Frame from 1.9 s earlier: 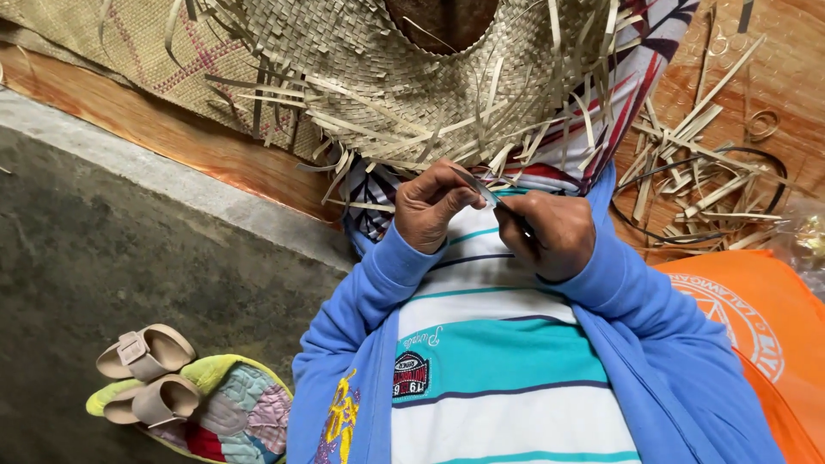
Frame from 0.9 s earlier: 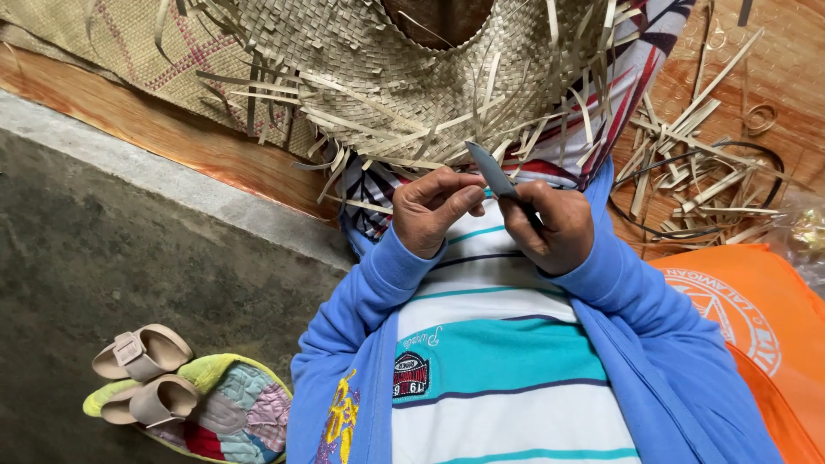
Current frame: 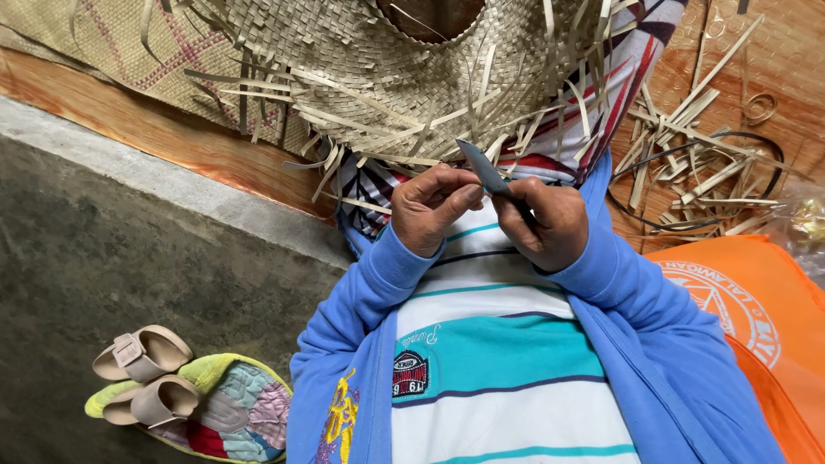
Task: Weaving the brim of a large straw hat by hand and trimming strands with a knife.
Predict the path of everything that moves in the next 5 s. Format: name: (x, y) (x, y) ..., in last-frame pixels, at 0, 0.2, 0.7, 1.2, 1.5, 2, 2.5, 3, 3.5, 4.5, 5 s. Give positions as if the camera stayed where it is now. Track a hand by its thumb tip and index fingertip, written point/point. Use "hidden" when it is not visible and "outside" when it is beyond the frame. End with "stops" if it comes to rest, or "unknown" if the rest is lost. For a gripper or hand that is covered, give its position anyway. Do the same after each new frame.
small knife with teal handle: (501, 188) (502, 189) (501, 199) (504, 208) (504, 207) (502, 208) (501, 209) (500, 209) (501, 203) (500, 183) (502, 180)
long pale straw strip: (388, 211) (388, 212) (388, 209) (390, 210) (389, 210) (388, 210) (383, 209) (379, 210) (370, 216) stops
left hand: (481, 192)/(478, 181) (482, 192)/(480, 181) (488, 201)/(481, 193) (483, 206)/(477, 201) (483, 207)/(478, 201) (484, 206)/(479, 202) (483, 207)/(477, 204) (482, 207)/(477, 205) (480, 205)/(476, 197) (482, 203)/(484, 190) (482, 205)/(486, 189)
right hand: (501, 192)/(496, 202) (501, 194)/(497, 202) (492, 201)/(499, 209) (490, 206)/(501, 220) (489, 206)/(501, 220) (494, 207)/(499, 219) (499, 209)/(500, 219) (501, 211)/(498, 215) (500, 209)/(503, 215) (495, 198)/(505, 212) (492, 194)/(508, 210)

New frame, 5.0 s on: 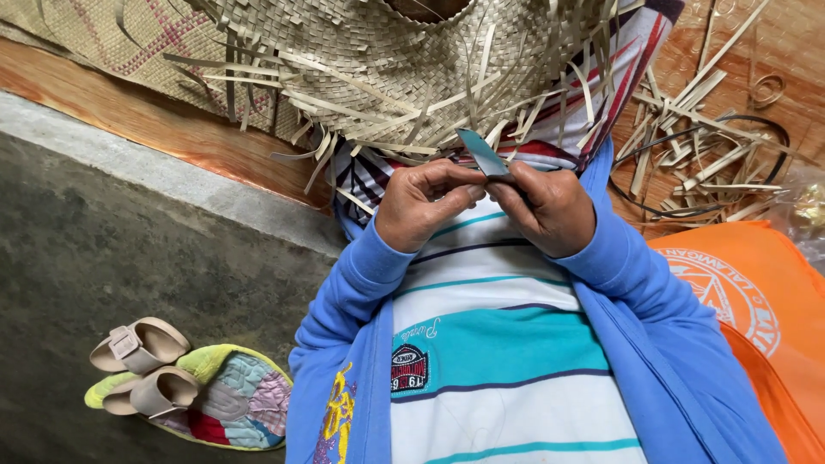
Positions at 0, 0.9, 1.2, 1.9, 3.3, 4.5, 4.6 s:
long pale straw strip: (366, 209) (365, 210) (365, 211) (365, 211) (366, 231) (495, 186) (505, 170)
left hand: (479, 195)/(483, 179) (483, 190)/(480, 177) (481, 189)/(479, 178) (478, 195)/(482, 180) (485, 193)/(486, 180) (457, 159)/(464, 157) (444, 156)/(452, 150)
right hand: (488, 185)/(505, 201) (489, 193)/(511, 210) (488, 192)/(513, 210) (488, 181)/(507, 198) (495, 177)/(504, 175) (557, 213)/(570, 224) (621, 201)/(609, 217)

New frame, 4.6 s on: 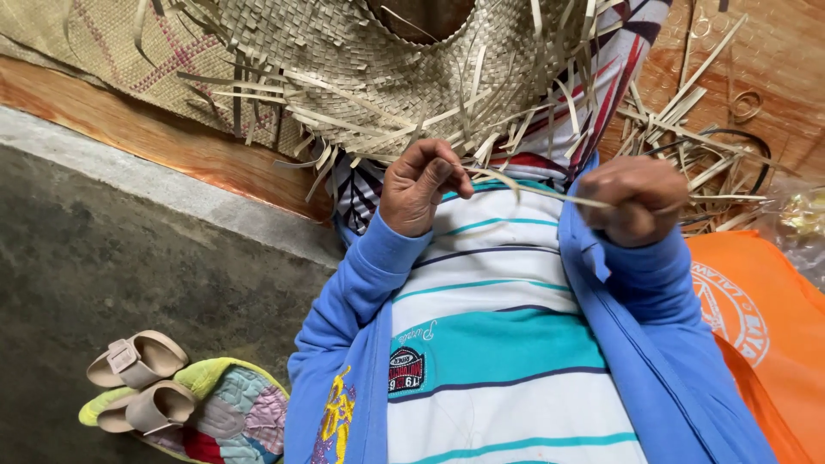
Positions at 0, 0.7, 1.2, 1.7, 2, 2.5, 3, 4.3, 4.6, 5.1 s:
small knife with teal handle: hidden (742, 103) (728, 116) (703, 140) (703, 140) (703, 140) (703, 140) (505, 185) (503, 178) (497, 180)
long pale straw strip: (503, 179) (393, 177) (556, 174) (505, 198) (507, 205) (444, 165) (183, 254) (383, 196) stops
left hand: (444, 165)/(451, 160) (299, 203)/(279, 197) (475, 194)/(483, 198) (490, 191)/(487, 163) (493, 181)/(490, 175) (317, 176)/(317, 175) (66, 381)/(52, 364) (474, 182)/(476, 178) stops
right hand: (613, 207)/(602, 224) (714, 110)/(710, 125) (648, 149)/(635, 132) (511, 180)/(506, 182) (506, 180)/(503, 188) (565, 157)/(562, 167) (718, 130)/(729, 147) (508, 205)/(513, 210) (512, 193)/(503, 188) (499, 195)/(497, 192)

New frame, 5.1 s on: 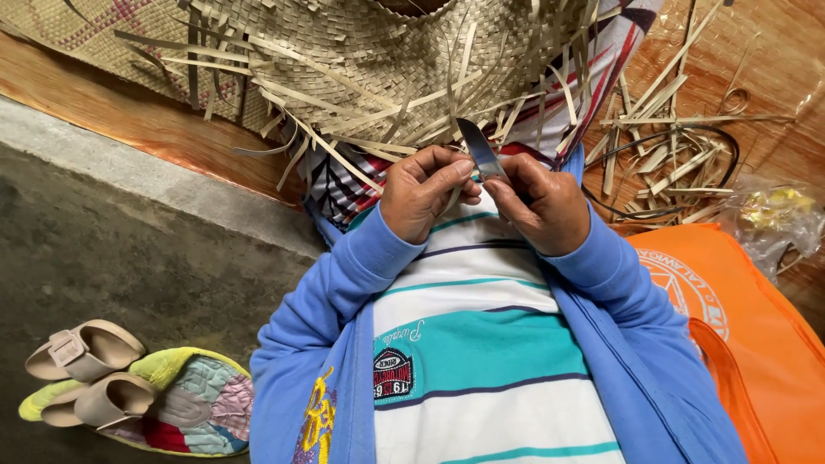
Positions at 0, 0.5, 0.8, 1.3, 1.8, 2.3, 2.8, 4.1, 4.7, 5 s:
small knife with teal handle: (492, 170) (494, 169) (494, 169) (495, 170) (494, 169) (497, 172) (500, 174) (504, 178) stops
left hand: (466, 164)/(469, 160) (466, 164)/(468, 159) (465, 163)/(468, 155) (466, 162)/(469, 155) (467, 162)/(469, 155) (469, 167)/(469, 163) (473, 174)/(473, 170) (472, 177)/(474, 173) (478, 183)/(475, 175) (481, 186)/(478, 178)
right hand: (491, 184)/(489, 181) (496, 184)/(491, 180) (496, 184)/(491, 179) (496, 184)/(492, 181) (495, 182)/(493, 182) (500, 183)/(499, 186) (503, 186)/(506, 192) (507, 190)/(512, 198) stops

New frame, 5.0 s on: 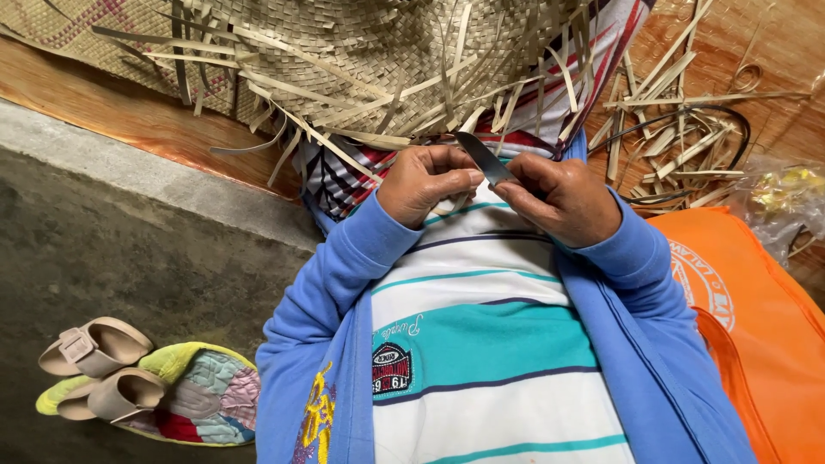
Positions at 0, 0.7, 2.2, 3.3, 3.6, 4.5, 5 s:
small knife with teal handle: (499, 175) (661, 107) (654, 115) stops
long pale straw strip: (367, 173) (353, 164) (423, 74) (422, 82) (427, 83) (442, 20) (440, 30)
left hand: (478, 178)/(474, 169) (476, 189)/(476, 173) (470, 157)/(479, 155) (478, 170)/(483, 170) (482, 172)/(486, 171) (481, 151)/(481, 148) (481, 151)/(485, 147)
right hand: (506, 186)/(510, 187) (663, 92)/(680, 85) (492, 155)/(498, 153) (499, 169)/(508, 172) (501, 168)/(509, 172) (492, 151)/(487, 145) (494, 146)/(492, 147)

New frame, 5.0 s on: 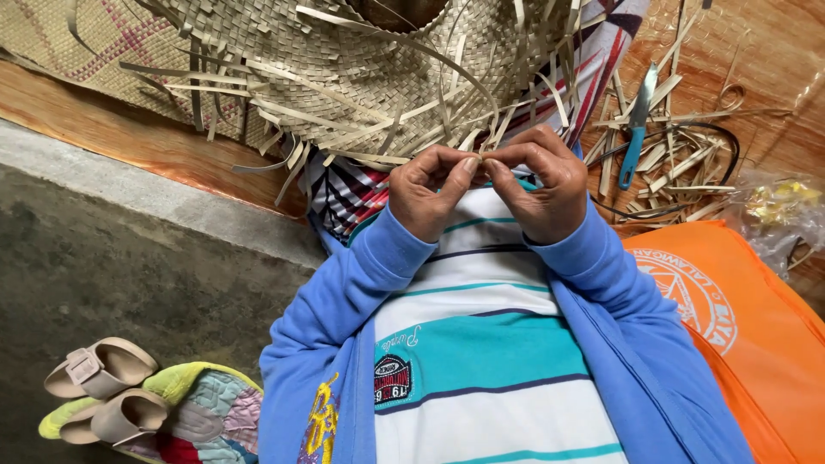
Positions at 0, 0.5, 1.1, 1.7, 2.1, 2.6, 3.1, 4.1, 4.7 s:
long pale straw strip: (438, 54) (439, 57) (438, 53) (437, 51) (436, 50) (438, 41) (436, 54) (443, 48) (462, 28)
left hand: (478, 163)/(481, 159) (477, 163)/(480, 159) (475, 162)/(478, 158) (475, 163)/(477, 158) (475, 161)/(479, 156) (476, 160)/(478, 155) (476, 164)/(479, 159) (475, 170)/(480, 176) (451, 172)/(457, 172)
right hand: (490, 157)/(487, 159) (486, 159)/(485, 157) (487, 157)/(485, 158) (486, 157)/(486, 159) (488, 154)/(486, 154) (485, 153)/(483, 154) (491, 153)/(488, 157) (523, 132)/(520, 129) outside

